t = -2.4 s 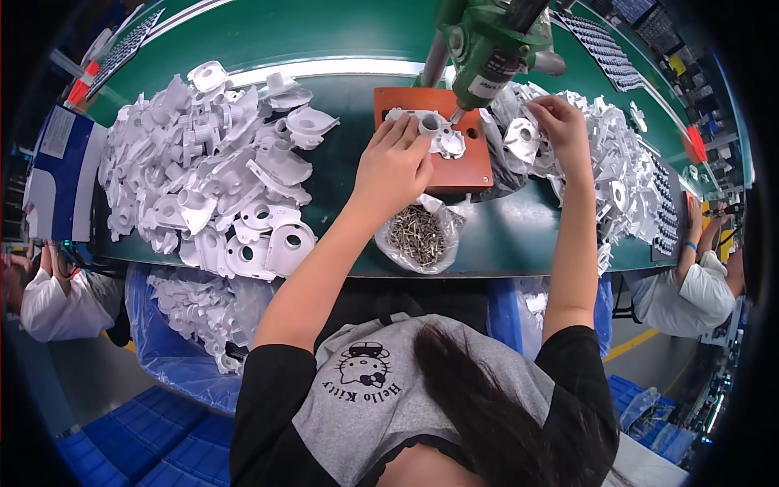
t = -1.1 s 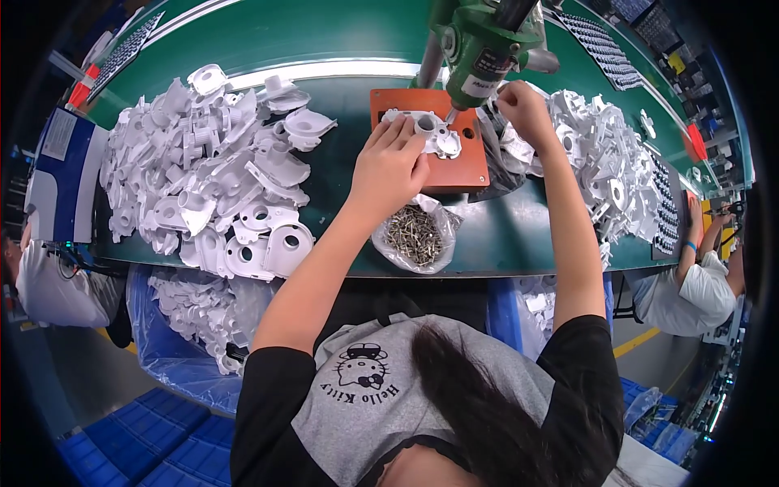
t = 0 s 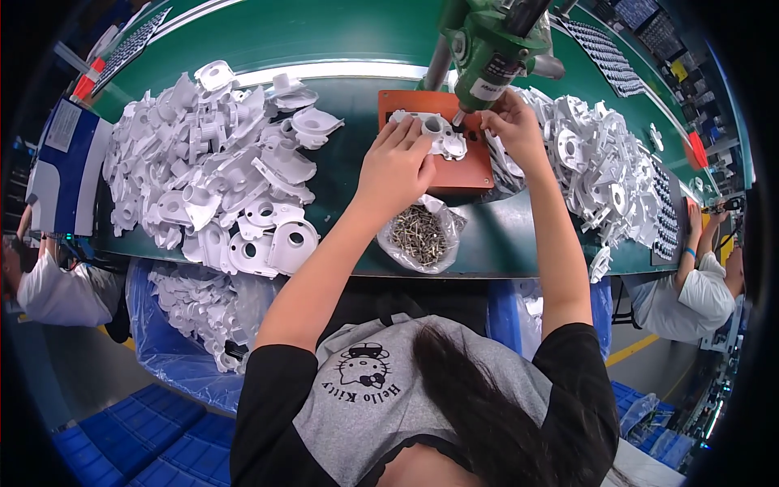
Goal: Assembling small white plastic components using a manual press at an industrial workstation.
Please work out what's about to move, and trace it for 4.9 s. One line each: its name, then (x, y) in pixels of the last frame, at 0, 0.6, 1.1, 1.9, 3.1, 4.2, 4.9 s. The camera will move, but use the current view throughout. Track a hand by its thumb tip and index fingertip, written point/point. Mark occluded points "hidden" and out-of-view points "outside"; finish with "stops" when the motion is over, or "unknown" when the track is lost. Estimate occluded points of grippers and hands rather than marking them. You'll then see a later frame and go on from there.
metal press lever: (545, 29) (545, 29) (545, 29) (545, 29) (545, 29) (562, 21) (583, 160)
white plastic housing assembly: (433, 134) (432, 134) (432, 136) hidden (429, 134) (410, 128) (455, 135)
right hand: (479, 109)/(479, 105) (466, 127)/(463, 122) (469, 122)/(463, 117) (486, 134)/(475, 119) (451, 127)/(455, 122) outside (588, 318)/(577, 305)

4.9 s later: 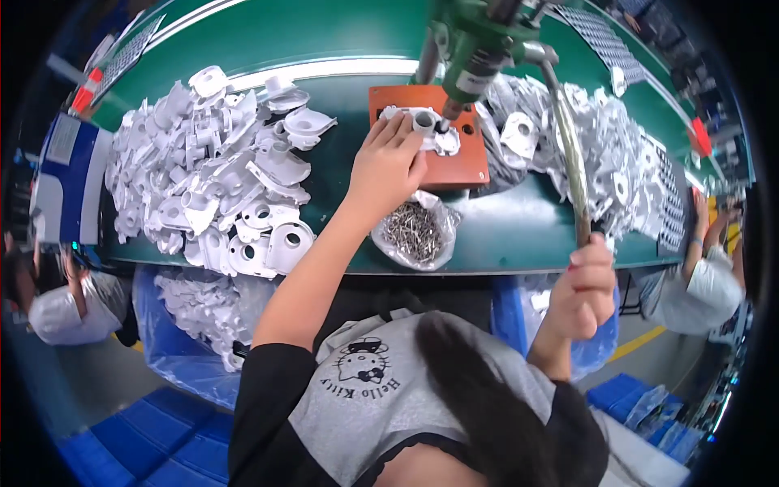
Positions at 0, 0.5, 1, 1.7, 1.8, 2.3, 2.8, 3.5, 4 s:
metal press lever: (570, 146) (527, 8) (521, 15) stops
white plastic housing assembly: (425, 130) (428, 135) (409, 119) (352, 35) (352, 35) (352, 35) (352, 35) (352, 35) hidden
white plastic piece with tube socket: (308, 125) (308, 125) (308, 125) (309, 127) (312, 129) (385, 196) (392, 196) (435, 150) (424, 127)
white plastic plate with hole: (520, 134) (520, 134) (512, 128) (511, 123) (520, 126) (411, 182) (404, 200) (427, 158) (434, 133)
left hand: (418, 150)/(414, 136) (415, 149)/(407, 124) (406, 121)/(397, 100) (301, 141)/(293, 124) (290, 135)/(292, 119) (379, 179)/(382, 164) (385, 172)/(382, 154) (414, 168)/(406, 159) (417, 145)/(413, 137)
right hand: (583, 311)/(573, 297) outside (496, 148)/(495, 139) (501, 128)/(512, 129) (508, 129)/(520, 131) (406, 216)/(417, 151) (400, 223)/(407, 179) (443, 173)/(470, 120) (489, 127)/(488, 122)

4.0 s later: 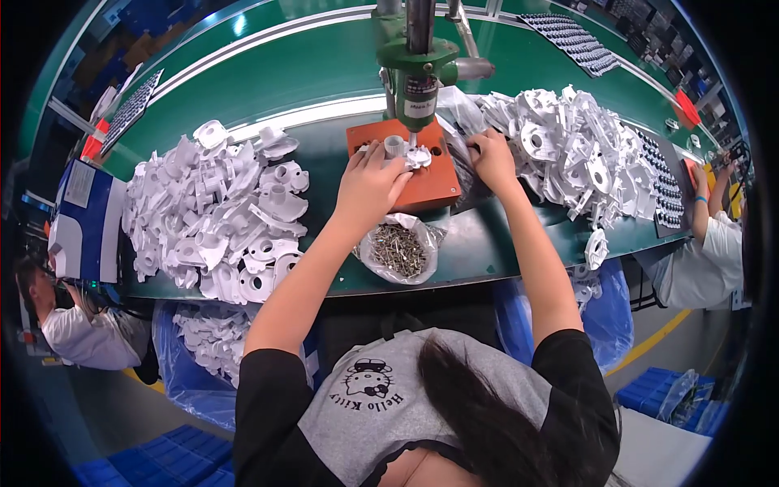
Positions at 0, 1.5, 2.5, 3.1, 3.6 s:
white plastic piece with tube socket: (397, 153) (374, 157) (374, 163) stops
white plastic plate with hole: (415, 158) (403, 166) (400, 169) stops
right hand: (471, 146)/(470, 141) (414, 147)/(422, 139) (406, 230)/(410, 223) (428, 193)/(429, 190) (423, 143)/(422, 144)

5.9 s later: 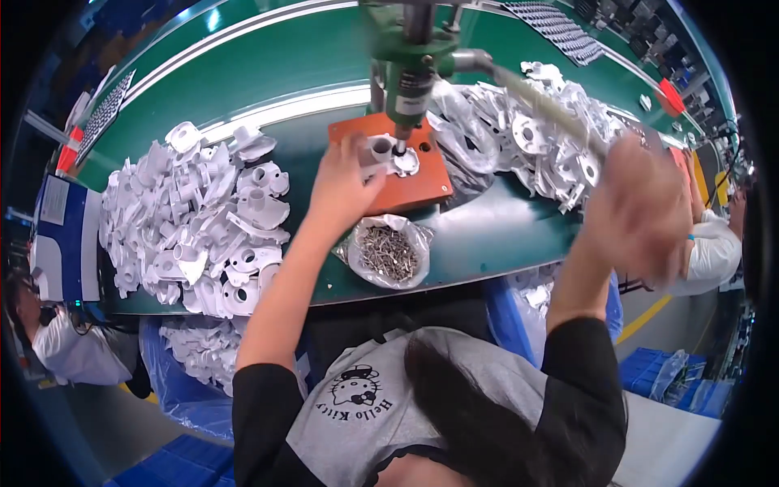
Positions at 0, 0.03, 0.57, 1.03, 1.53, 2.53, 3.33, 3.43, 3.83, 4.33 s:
metal press lever: (554, 112) (565, 82) (465, 24) stops
white plastic piece with tube socket: (383, 155) (382, 155) (316, 81) (345, 56) stops
white plastic plate with hole: (404, 163) (403, 164) (323, 81) (349, 58) stops
white plastic piece with tube socket: (278, 284) (278, 284) (278, 284) (287, 281) (291, 290) (341, 245) (386, 149) stops
white plastic plate with hole: hidden hidden hidden (528, 137) (513, 151) (362, 233) (407, 153) (401, 161) stops
small black round cap: (398, 151) (398, 151) (322, 73) hidden hidden hidden hidden hidden hidden hidden
left hand: (384, 175)/(368, 142) (382, 168)/(367, 134) (332, 82)/(305, 68) (303, 285)/(266, 246) (298, 264)/(277, 237) (326, 241)/(309, 213) (380, 170)/(380, 162) (379, 172)/(375, 165) (393, 183)/(383, 171) (393, 184)/(381, 169)
right hand: (613, 204)/(605, 198) (619, 112)/(615, 109) (511, 117)/(513, 79) (533, 149)/(515, 114) (523, 153)/(531, 116) (362, 251)/(359, 194) (473, 136)/(469, 129) (473, 136)/(470, 130) (470, 122)/(473, 119) (410, 149)/(409, 138)

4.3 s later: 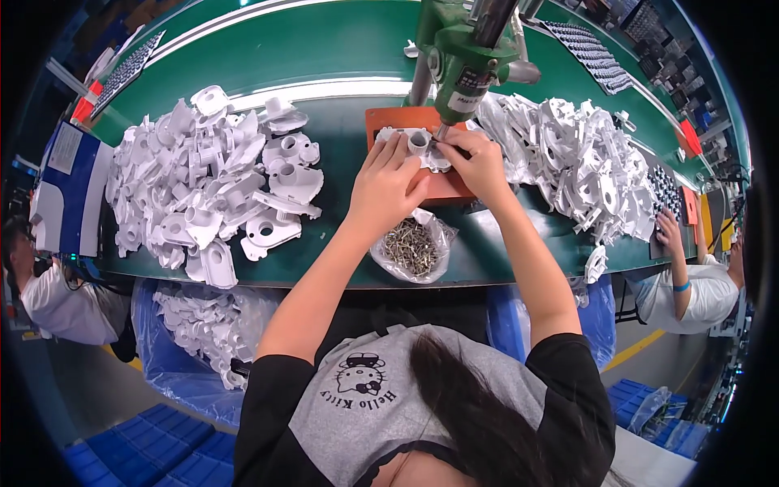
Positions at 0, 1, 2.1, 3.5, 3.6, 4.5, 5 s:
metal press lever: (520, 37) (520, 37) (520, 37) (599, 49) (592, 119) (519, 38) (519, 38)
white plastic piece with tube socket: (417, 146) (414, 148) (416, 149) (448, 147) (419, 141) (380, 64) (383, 51)
white plastic plate with hole: (437, 159) (429, 163) (431, 163) (469, 161) (441, 151) (388, 67) (384, 55)
small black round cap: (436, 142) (435, 146) (435, 146) (435, 146) (435, 146) (371, 62) hidden
left hand: (421, 178)/(412, 162) (422, 179)/(413, 157) (423, 176)/(412, 156) (422, 176)/(413, 162) (399, 177)/(389, 163) (370, 76)/(357, 62) (292, 214)/(297, 189)
right hand: (442, 147)/(442, 137) (442, 181)/(440, 166) (450, 141)/(446, 134) (633, 9)/(631, 8) (642, 135)/(642, 122) (539, 98)/(542, 78) (552, 102)/(563, 76)

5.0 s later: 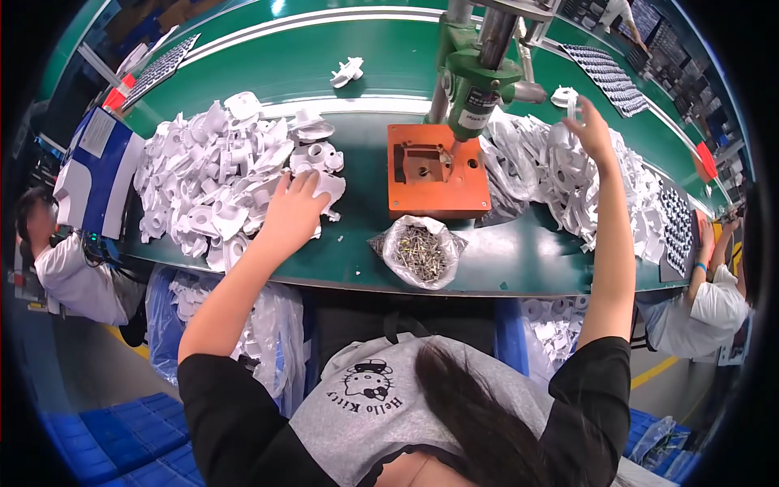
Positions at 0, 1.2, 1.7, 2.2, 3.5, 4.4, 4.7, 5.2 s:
white plastic piece with tube socket: (324, 189) (390, 210) (421, 161) (433, 160) stops
white plastic plate with hole: (575, 114) (408, 215) (435, 164) (450, 169) stops
small black round cap: hidden hidden hidden (504, 149) hidden (449, 160) stops
left hand: (312, 217)/(319, 194) (373, 183)/(387, 165) (408, 188)/(408, 178) (422, 180)/(422, 169) (428, 186)/(424, 175) stops
right hand: (563, 123)/(575, 98) (401, 239)/(413, 178) (498, 162)/(503, 147) (503, 151)/(503, 148) (459, 168)/(457, 159) (448, 239)/(442, 226) (437, 253)/(436, 247) (433, 253)/(433, 247)

